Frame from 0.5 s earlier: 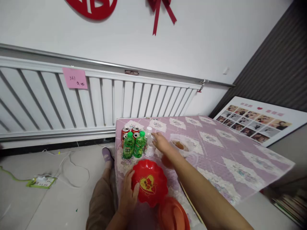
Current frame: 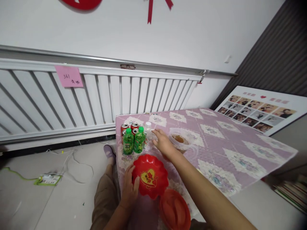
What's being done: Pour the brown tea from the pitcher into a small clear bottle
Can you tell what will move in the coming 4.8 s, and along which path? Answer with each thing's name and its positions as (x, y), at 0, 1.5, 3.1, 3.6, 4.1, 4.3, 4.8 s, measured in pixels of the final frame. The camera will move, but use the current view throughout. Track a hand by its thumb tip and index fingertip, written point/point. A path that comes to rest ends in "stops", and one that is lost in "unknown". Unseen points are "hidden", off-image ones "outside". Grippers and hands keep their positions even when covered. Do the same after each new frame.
orange pitcher lid: (175, 210) (189, 225) (181, 216) (174, 186) (161, 180) (167, 169) (183, 133)
left hand: (136, 176)/(135, 166) (139, 186)/(136, 173) outside/(165, 183) (174, 207)/(163, 166) (135, 171)/(132, 161) (135, 173)/(132, 163) (136, 173)/(134, 164)
right hand: (153, 140)/(150, 131) (200, 215)/(195, 216) outside/(170, 200) (187, 184)/(171, 177) (159, 186)/(162, 162) (165, 183)/(167, 152) (179, 136)/(178, 124)

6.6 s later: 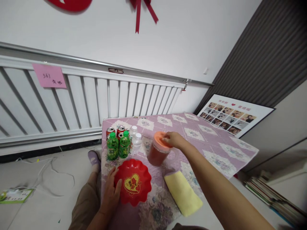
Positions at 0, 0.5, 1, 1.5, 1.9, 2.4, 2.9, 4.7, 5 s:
right hand: (163, 137)/(164, 136) (161, 139)/(163, 134) (169, 142)/(161, 134) (167, 143)/(161, 135) (169, 145)/(160, 136) (166, 148)/(163, 141) (163, 147)/(163, 141) (162, 139)/(161, 138) (164, 140)/(163, 139)

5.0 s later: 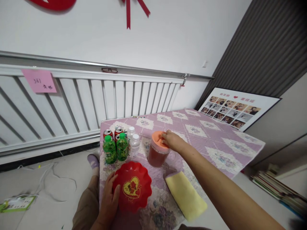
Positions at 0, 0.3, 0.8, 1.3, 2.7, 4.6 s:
yellow cloth: (186, 195) (186, 195) (186, 195) (180, 198) (132, 191) (142, 194)
right hand: (162, 141)/(161, 139) (161, 140)/(162, 138) (161, 139)/(162, 137) (174, 181)/(177, 170) (127, 197)/(122, 196) (131, 192)/(132, 185)

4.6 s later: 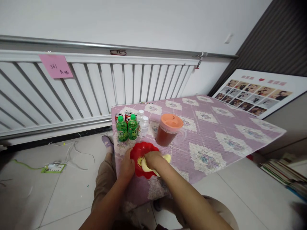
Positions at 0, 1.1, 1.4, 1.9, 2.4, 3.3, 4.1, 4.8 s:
yellow cloth: (153, 164) (158, 165) (181, 159) (176, 166) (184, 165) (180, 169) stops
right hand: (143, 164)/(143, 159) (153, 170)/(149, 167) (172, 155)/(168, 153) (172, 160)/(172, 153) (184, 159)/(181, 150) (167, 165)/(170, 155) (164, 164)/(163, 168) (170, 144)/(168, 156)

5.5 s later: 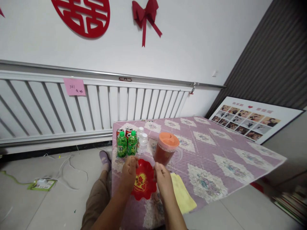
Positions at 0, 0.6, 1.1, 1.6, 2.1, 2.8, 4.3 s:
small clear bottle: (143, 143) (142, 142) (142, 141) (143, 167) (149, 180) (150, 184) (137, 168)
white bottle cap: (145, 135) (143, 134) (149, 144) (157, 160) (161, 179) (166, 185) hidden
left hand: (132, 156)/(137, 162) (125, 164)/(125, 161) (124, 164)/(125, 161) (132, 176)/(125, 159) (141, 186)/(144, 168) (141, 190)/(147, 171) (142, 172)/(135, 160)
right hand: (156, 163)/(154, 172) (145, 142)/(145, 134) (144, 138)/(142, 132) (154, 161)/(153, 153) (161, 179)/(160, 172) (163, 187)/(162, 172) (190, 185)/(189, 182)

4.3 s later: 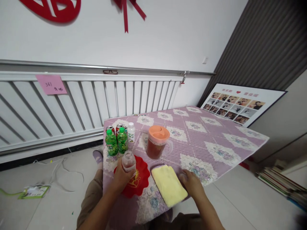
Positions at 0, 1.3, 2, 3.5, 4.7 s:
orange pitcher lid: (159, 133) (162, 129) (155, 147) (144, 149) (140, 150)
clear plastic tea pitcher: (156, 146) (156, 139) (148, 163) (141, 163) (139, 165)
right hand: (181, 175)/(181, 172) (174, 133)/(175, 141) (170, 146)/(176, 155) (157, 146)/(166, 155) (152, 146)/(163, 154)

